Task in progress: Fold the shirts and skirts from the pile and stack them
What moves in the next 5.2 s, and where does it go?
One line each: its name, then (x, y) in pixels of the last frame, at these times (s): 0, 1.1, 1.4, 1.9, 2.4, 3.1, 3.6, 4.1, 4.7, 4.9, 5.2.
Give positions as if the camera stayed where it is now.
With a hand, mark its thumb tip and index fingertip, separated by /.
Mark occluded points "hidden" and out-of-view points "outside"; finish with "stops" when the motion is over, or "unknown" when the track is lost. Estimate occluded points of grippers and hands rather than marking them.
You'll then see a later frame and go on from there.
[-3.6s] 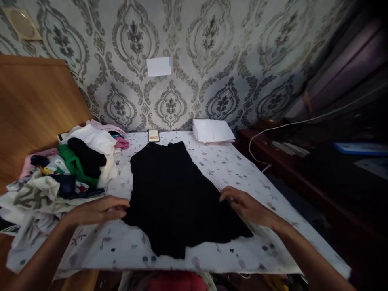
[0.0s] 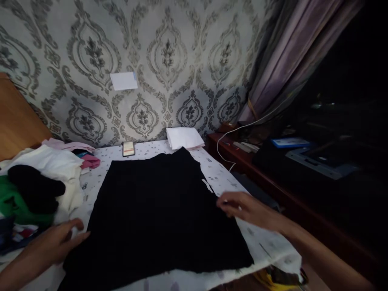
black T-shirt: (155, 210) (149, 198) (150, 199) (150, 203) (147, 198) (147, 193) (143, 191) (145, 203) (147, 203) stops
left hand: (94, 221)/(87, 222) (102, 159)/(101, 159) (120, 164)/(117, 158) (109, 167)/(105, 163) (100, 161)/(101, 157) (112, 194)/(114, 186) (88, 251)/(107, 243) (86, 269)/(97, 262) (110, 177)/(108, 172) (110, 165)/(111, 162) (108, 163)/(112, 161)
right hand: (218, 206)/(215, 206) (176, 149)/(175, 143) (167, 158)/(161, 157) (165, 155)/(163, 147) (161, 151)/(160, 145) (188, 181)/(185, 177) (218, 232)/(209, 234) (231, 257)/(217, 257) (181, 165)/(180, 165) (172, 153)/(171, 153) (167, 150)/(164, 147)

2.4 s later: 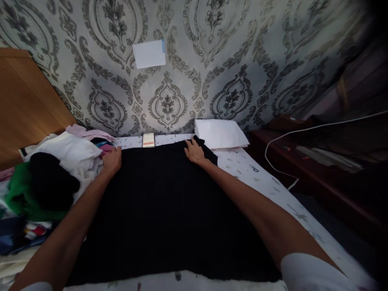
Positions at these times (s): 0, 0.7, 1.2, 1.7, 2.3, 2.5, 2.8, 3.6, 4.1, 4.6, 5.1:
black T-shirt: (165, 202) (166, 202) (163, 203) (164, 221) (165, 212) (165, 211) (165, 208) (161, 213) (161, 229) (161, 229) (168, 229)
left hand: (117, 155)/(119, 150) (127, 198)/(130, 186) (95, 268)/(117, 257) outside/(105, 282) (126, 174)/(125, 168) (126, 160)/(128, 156) (126, 156)/(129, 154) (118, 158)/(122, 157) (105, 184)/(116, 181) (101, 191)/(110, 189) (141, 179)/(144, 174)
right hand: (185, 148)/(185, 141) (225, 198)/(219, 190) outside outside (213, 172)/(210, 171) (202, 154)/(200, 154) (194, 147)/(190, 143) (196, 151)/(194, 146) (216, 189)/(214, 185) (235, 205)/(222, 206) (195, 173)/(189, 170)

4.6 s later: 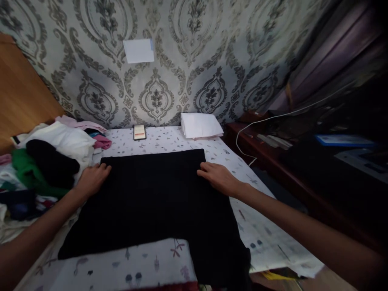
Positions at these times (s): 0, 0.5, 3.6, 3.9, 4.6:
left hand: (100, 172)/(107, 172) (136, 161)/(138, 158) unknown
right hand: (209, 174)/(200, 177) (180, 153)/(176, 153) unknown

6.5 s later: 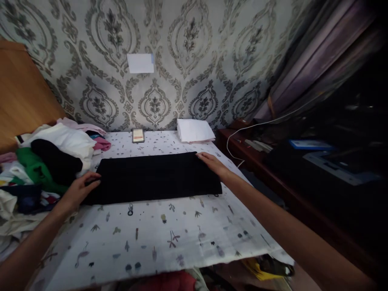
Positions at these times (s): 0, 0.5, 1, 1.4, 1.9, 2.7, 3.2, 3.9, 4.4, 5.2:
left hand: (102, 180)/(101, 178) (103, 182)/(98, 177) (99, 183)/(95, 179) (116, 176)/(114, 170) (191, 163)/(191, 161) (190, 159)/(190, 158) (168, 161)/(168, 156) (94, 200)/(89, 202) (82, 191)/(83, 190) (94, 194)/(90, 192)
right hand: (198, 156)/(197, 160) (210, 163)/(209, 164) (215, 182)/(214, 184) (212, 190)/(210, 178) (223, 193)/(214, 178) (214, 188)/(219, 194) (177, 168)/(174, 163) stops

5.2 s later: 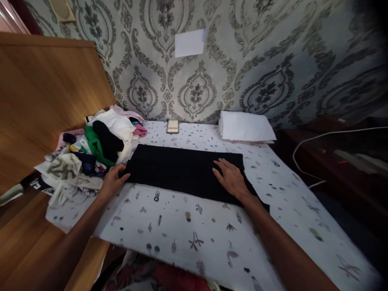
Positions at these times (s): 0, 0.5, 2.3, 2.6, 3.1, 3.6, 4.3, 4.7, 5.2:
black T-shirt: (185, 172) (184, 172) (185, 171) (185, 171) (188, 171) (187, 170) (191, 167) (192, 167) (194, 169)
left hand: (129, 172)/(127, 170) (134, 170)/(131, 167) (121, 173)/(129, 159) (122, 172)/(126, 165) (128, 171)/(126, 172) (128, 170)/(127, 169) (128, 170)/(123, 172) (128, 171)/(125, 175) (159, 171)/(164, 170)
right hand: (213, 168)/(212, 162) (213, 168)/(213, 162) (214, 168)/(212, 162) (214, 168)/(212, 161) (152, 170)/(153, 167) (135, 161)/(134, 161) (143, 148)/(143, 143) (141, 149)/(139, 146) (177, 138)/(174, 133)

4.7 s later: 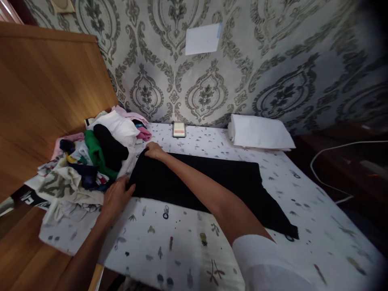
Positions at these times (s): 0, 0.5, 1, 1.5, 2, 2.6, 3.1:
black T-shirt: (203, 178) (211, 185) (218, 188) (218, 186) (229, 180) (219, 187) (216, 189)
left hand: (133, 183)/(129, 187) (171, 188)/(178, 187) (197, 204)/(206, 189) (208, 206)/(219, 200) (215, 196)/(212, 197) (211, 193)/(208, 191) (203, 195)/(199, 177)
right hand: (146, 156)/(143, 152) (188, 146)/(186, 141) (209, 162)/(207, 157) (214, 160)/(210, 153) (223, 181)/(221, 204) (219, 179)/(219, 166) (209, 161)/(203, 157)

